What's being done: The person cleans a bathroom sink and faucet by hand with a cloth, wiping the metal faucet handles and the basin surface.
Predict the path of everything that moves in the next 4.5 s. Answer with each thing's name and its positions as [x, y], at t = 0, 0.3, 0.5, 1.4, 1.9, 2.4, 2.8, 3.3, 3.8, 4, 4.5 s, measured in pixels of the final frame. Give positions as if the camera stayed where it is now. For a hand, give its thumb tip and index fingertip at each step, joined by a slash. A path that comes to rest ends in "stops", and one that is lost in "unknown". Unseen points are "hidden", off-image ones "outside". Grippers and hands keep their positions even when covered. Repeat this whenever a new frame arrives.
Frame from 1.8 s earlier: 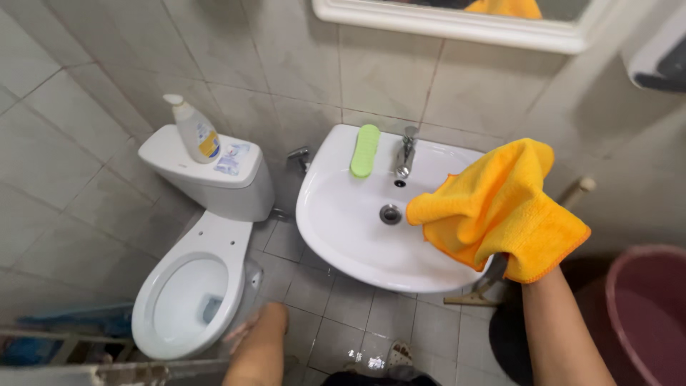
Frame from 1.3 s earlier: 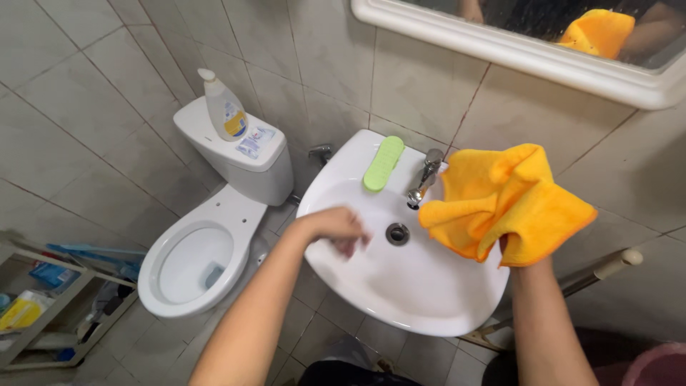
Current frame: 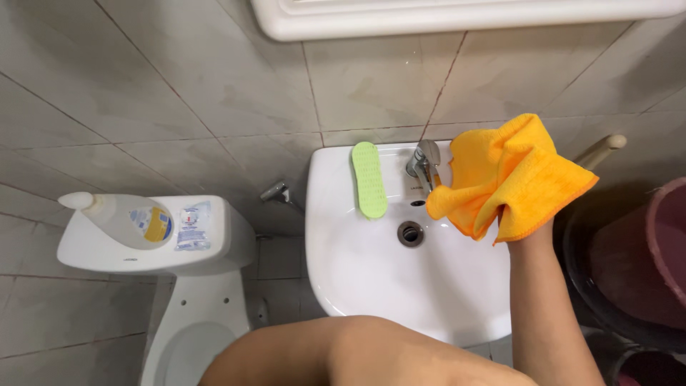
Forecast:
orange microfiber cloth: [509, 180] [513, 167] [515, 183] [439, 155] [342, 161] [268, 173] [246, 186] [341, 198] [417, 248] [367, 295] [210, 251]
green scrub brush: [369, 180] [369, 180] [361, 164] [239, 212] [107, 268] [115, 241] [106, 257] stops
left hand: [431, 350]/[472, 347] [428, 239]/[446, 218] [386, 186]/[362, 150] [262, 233]/[248, 209] [147, 269]/[122, 263] [167, 238]/[130, 237] [179, 253]/[173, 258] [325, 242]/[325, 223] [470, 298]/[458, 245] [416, 289]/[384, 240] [265, 227]/[235, 179]
right hand: [522, 159]/[521, 146] [513, 157]/[516, 146] [533, 146]/[533, 136] [433, 127]/[430, 112] [340, 131]/[338, 113] [250, 151]/[249, 135] [221, 176]/[214, 153] [318, 185]/[311, 149] [440, 174]/[422, 165] [440, 194]/[427, 187] [441, 155]/[438, 140]

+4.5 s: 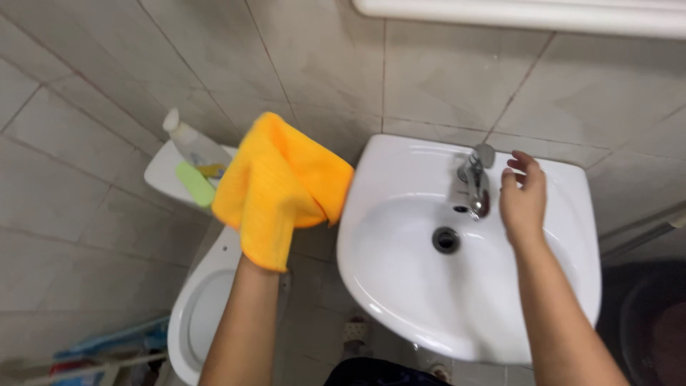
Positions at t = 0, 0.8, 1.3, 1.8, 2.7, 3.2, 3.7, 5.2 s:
orange microfiber cloth: [277, 184] [381, 188] [420, 174] [379, 171] [424, 183] [357, 194] [406, 176] [460, 162]
left hand: [323, 179]/[312, 133] [399, 195]/[405, 178] [442, 178]/[455, 159] [400, 178]/[407, 157] [443, 188]/[450, 174] [371, 202]/[380, 190] [434, 179]/[441, 159] [494, 176]/[487, 159]
right hand: [507, 173]/[508, 157] [490, 168]/[491, 156] [492, 168]/[492, 157] [491, 169]/[490, 157] [489, 172]/[489, 159] [487, 170]/[488, 158] [490, 170]/[491, 158] [547, 206]/[518, 197]

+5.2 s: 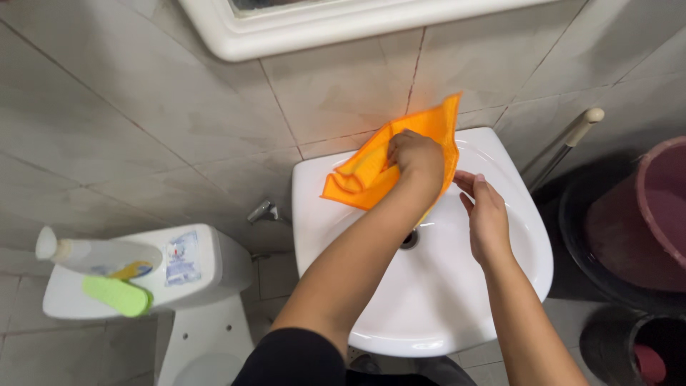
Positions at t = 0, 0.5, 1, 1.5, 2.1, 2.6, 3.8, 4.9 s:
orange microfiber cloth: [388, 155] [383, 189] [412, 178] [409, 177] [412, 184] [407, 201] stops
left hand: [422, 158]/[409, 144] [399, 174]/[392, 150] [399, 159]/[393, 152] [404, 180]/[396, 165] [396, 181]/[405, 180] [385, 172]/[411, 168] [385, 153]/[398, 148] [402, 165]/[405, 167]
right hand: [481, 176]/[453, 174] [498, 157]/[466, 161] [455, 172]/[438, 168] [404, 205]/[411, 174] [406, 190]/[413, 177] [404, 179]/[415, 174] [418, 157]/[395, 161] [419, 197]/[409, 175]

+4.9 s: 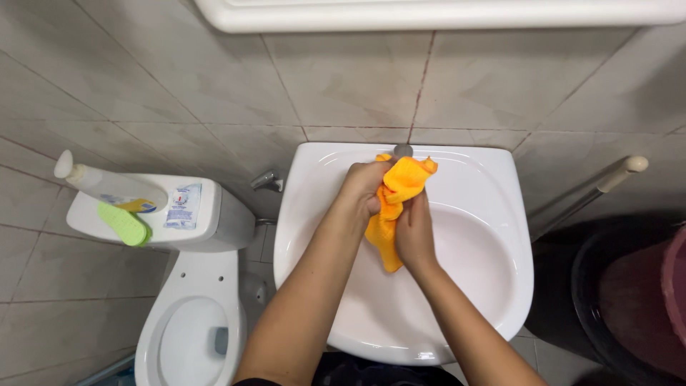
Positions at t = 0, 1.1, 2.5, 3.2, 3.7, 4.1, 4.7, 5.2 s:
orange microfiber cloth: [394, 198] [397, 157] [398, 201] [400, 195] [403, 179] [409, 142] [401, 163] [400, 160]
left hand: [401, 160]/[405, 163] [383, 121]/[385, 125] [419, 154]/[408, 153] [384, 144]/[408, 148] [383, 166]/[379, 175] [400, 152]/[413, 149] [403, 157]/[407, 154] [393, 165]/[401, 158]
right hand: [404, 197]/[401, 172] [429, 189]/[471, 161] [405, 201]/[411, 187] [404, 168]/[398, 149] [406, 175]/[439, 160] [403, 168]/[417, 147] [398, 184]/[409, 158] [402, 180]/[400, 157]

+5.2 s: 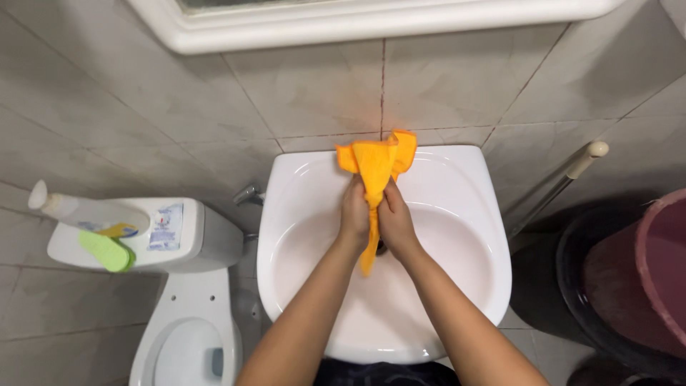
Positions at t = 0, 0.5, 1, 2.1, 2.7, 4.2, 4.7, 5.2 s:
orange microfiber cloth: [375, 172] [365, 191] [370, 185] [365, 205] [392, 208] [353, 234] [386, 158] [379, 179]
left hand: [368, 177]/[377, 169] [364, 147]/[377, 147] [378, 146]/[376, 153] [319, 177]/[312, 170] [375, 177]/[390, 179] [340, 224]/[346, 220] [357, 141]/[363, 139] [363, 164]/[363, 174]
right hand: [378, 190]/[375, 168] [383, 155]/[365, 158] [372, 158]/[369, 155] [407, 222]/[414, 213] [399, 212]/[399, 201] [378, 252]/[377, 255] [405, 172]/[408, 166] [392, 184]/[385, 156]

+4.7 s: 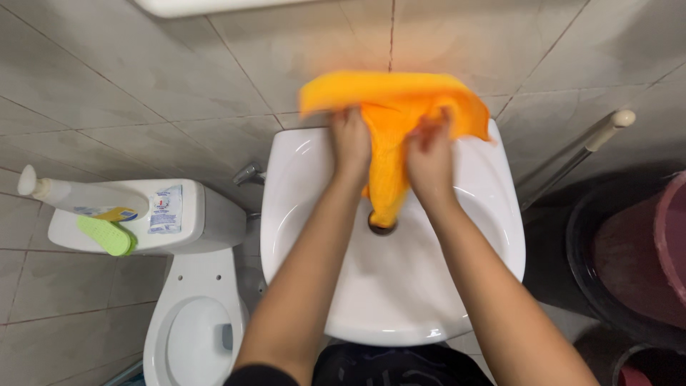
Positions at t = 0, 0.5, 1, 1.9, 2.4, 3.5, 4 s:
orange microfiber cloth: [390, 123] [383, 147] [380, 167] [385, 165] [370, 166] [358, 183] [376, 178]
left hand: [358, 105]/[365, 103] [365, 130]/[366, 141] [380, 162]/[373, 108] [378, 144]/[377, 131] [351, 162]/[362, 134] [339, 172]/[343, 182] [358, 128]/[378, 137]
right hand: [411, 138]/[414, 131] [397, 152]/[389, 121] [378, 156]/[369, 130] [387, 145]/[384, 129] [392, 147]/[373, 125] [369, 205]/[370, 188] [366, 222]/[362, 203]

